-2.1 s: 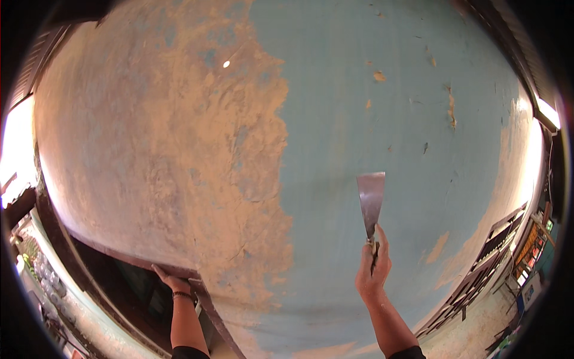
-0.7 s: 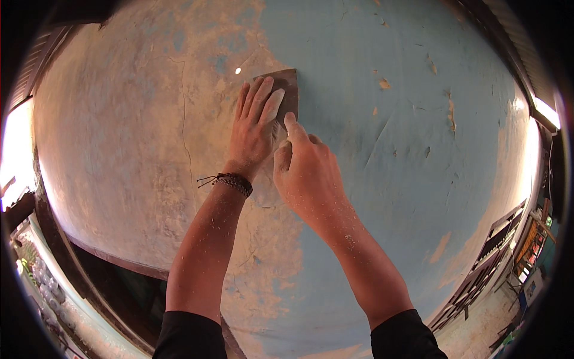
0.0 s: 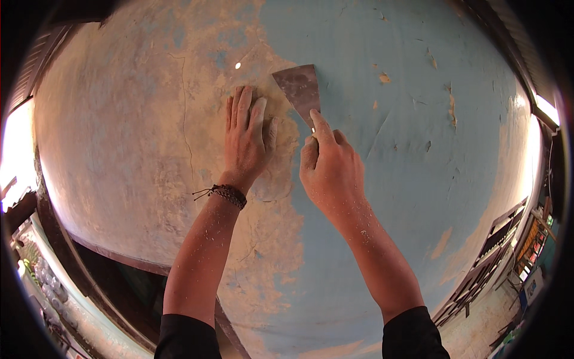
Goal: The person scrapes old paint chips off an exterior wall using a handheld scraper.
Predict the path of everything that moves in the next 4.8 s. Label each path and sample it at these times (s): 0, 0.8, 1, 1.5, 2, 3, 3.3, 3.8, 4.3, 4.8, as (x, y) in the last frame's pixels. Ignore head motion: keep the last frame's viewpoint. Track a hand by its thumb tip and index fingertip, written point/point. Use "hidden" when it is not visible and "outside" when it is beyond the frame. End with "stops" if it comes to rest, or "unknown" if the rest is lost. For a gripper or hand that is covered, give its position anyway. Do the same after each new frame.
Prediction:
metal paint scraper: (306, 106) (301, 100) (294, 88) (288, 91) (262, 97) (280, 85) (282, 87) (262, 50) (262, 49) (254, 15)
left hand: (270, 119)/(263, 98) (268, 122)/(265, 99) (265, 120)/(264, 101) (268, 110)/(294, 119) (244, 109)/(264, 121) (282, 88)/(285, 105) (286, 90)/(290, 109) (265, 60)/(269, 78) (259, 50)/(264, 61) (256, 21)/(260, 30)
right hand: (312, 144)/(319, 113) (306, 139)/(314, 109) (297, 129)/(309, 103) (281, 122)/(289, 118) (281, 103)/(284, 88) (292, 83)/(290, 73) (292, 86)/(292, 73) (279, 60)/(280, 54) (275, 51)/(276, 46) (269, 30)/(271, 26)

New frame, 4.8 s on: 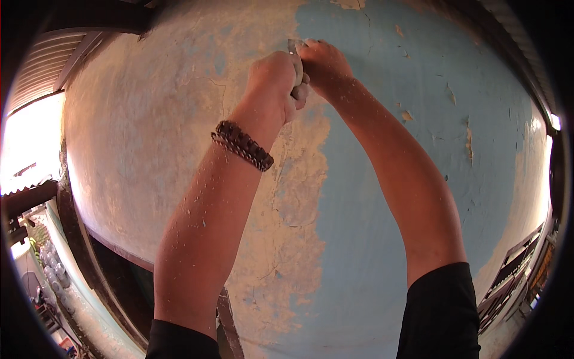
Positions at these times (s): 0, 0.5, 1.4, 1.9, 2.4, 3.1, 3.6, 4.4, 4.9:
metal paint scraper: (294, 54) (305, 52) (329, 179) (347, 52) (333, 31) (319, 33) (321, 23) (321, 24) (320, 28)
left hand: (298, 62)/(301, 71) (302, 63)/(308, 64) (319, 218)/(318, 219) (291, 217)/(276, 187) (297, 218)/(278, 185) unknown
right hand: (307, 67)/(308, 63) (313, 60)/(314, 54) (333, 211)/(333, 208) (360, 68)/(362, 67) (346, 35)/(350, 38) (343, 45)/(341, 39) (342, 33)/(342, 31) (344, 33)/(342, 27) (344, 38)/(342, 33)

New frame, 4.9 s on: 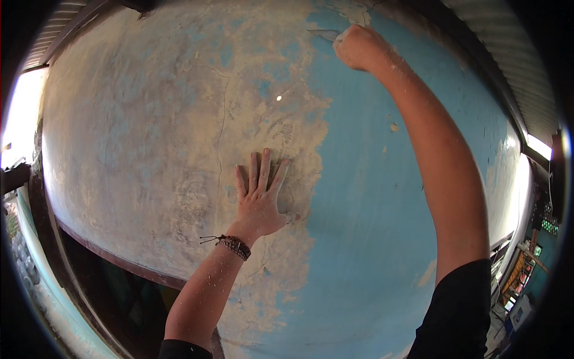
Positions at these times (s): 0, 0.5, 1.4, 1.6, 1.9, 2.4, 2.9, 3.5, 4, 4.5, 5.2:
metal paint scraper: (332, 37) (332, 27) (339, 27) (338, 26) (339, 23) (339, 15) (349, 10) (347, 12) (343, 20) (366, 25) (346, 15)
right hand: (353, 50)/(351, 45) (355, 32)/(351, 32) (353, 31)/(358, 29) (357, 31)/(355, 27) (358, 29)/(356, 23) (342, 15)/(355, 15) (360, 23)/(358, 22) (364, 20)/(365, 19) (351, 24)/(355, 21) (369, 33)/(376, 28) (350, 20)/(354, 12)

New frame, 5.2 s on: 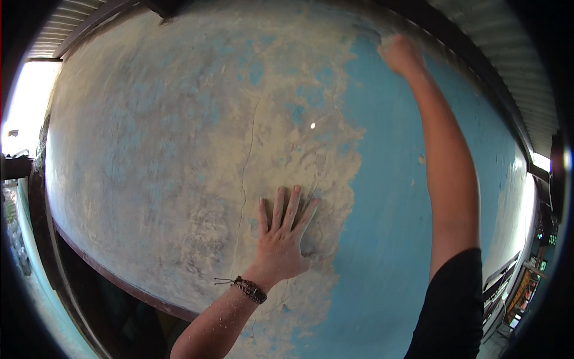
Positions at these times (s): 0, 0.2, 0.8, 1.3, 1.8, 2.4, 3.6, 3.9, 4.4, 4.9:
metal paint scraper: (376, 39) (377, 21) (359, 26) (354, 15) (364, 36) (365, 24) (366, 37) (367, 43) (367, 61) (364, 47)
right hand: (380, 45)/(383, 37) (377, 28)/(384, 24) (359, 30)/(366, 24) (354, 25)/(361, 20) (371, 39)/(377, 31) (371, 32)/(379, 26) (372, 55)/(378, 49) (372, 63)/(378, 60) (377, 76)/(379, 71) (372, 68)/(375, 61)

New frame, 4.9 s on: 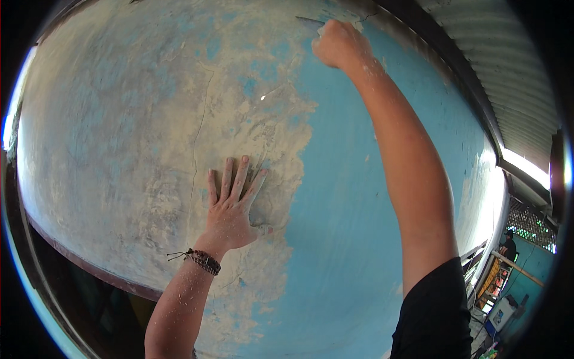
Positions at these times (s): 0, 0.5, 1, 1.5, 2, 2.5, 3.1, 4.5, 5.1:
metal paint scraper: (317, 27) (302, 67) (303, 60) (303, 73) (295, 62) (306, 104) (311, 106) (309, 98) (310, 96)
right hand: (322, 47)/(327, 41) (308, 87)/(313, 86) (304, 96)/(304, 99) (310, 98)/(311, 100) (303, 94)/(302, 97) (313, 130)/(312, 126) (315, 135)/(317, 126) (314, 142)/(313, 127) (316, 140)/(315, 127)

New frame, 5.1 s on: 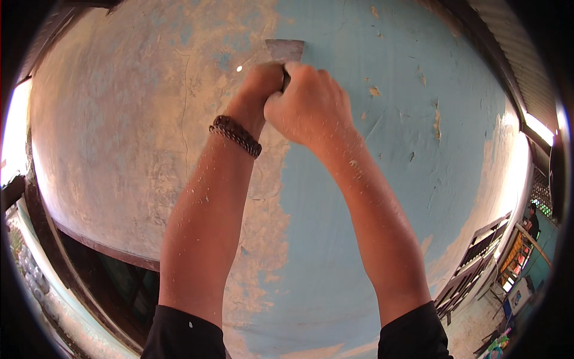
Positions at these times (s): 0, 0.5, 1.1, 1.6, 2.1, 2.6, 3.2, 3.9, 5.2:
metal paint scraper: (286, 57) (283, 63) (288, 42) (291, 52) (295, 71) (295, 56) (299, 38) (298, 46) (285, 253)
left hand: (290, 72)/(299, 79) (283, 75)/(289, 84) (289, 54)/(293, 66) (291, 78)/(293, 84) (299, 77)/(302, 88) (303, 61)/(308, 67) (304, 55)/(313, 55) (300, 77)/(307, 76) (281, 257)/(285, 267)
right hand: (289, 101)/(293, 88) (277, 105)/(284, 91) (284, 85)/(290, 70) (291, 94)/(295, 82) (298, 107)/(300, 105) (301, 99)/(303, 90) (301, 78)/(305, 68) (295, 84)/(301, 74) (279, 300)/(284, 274)

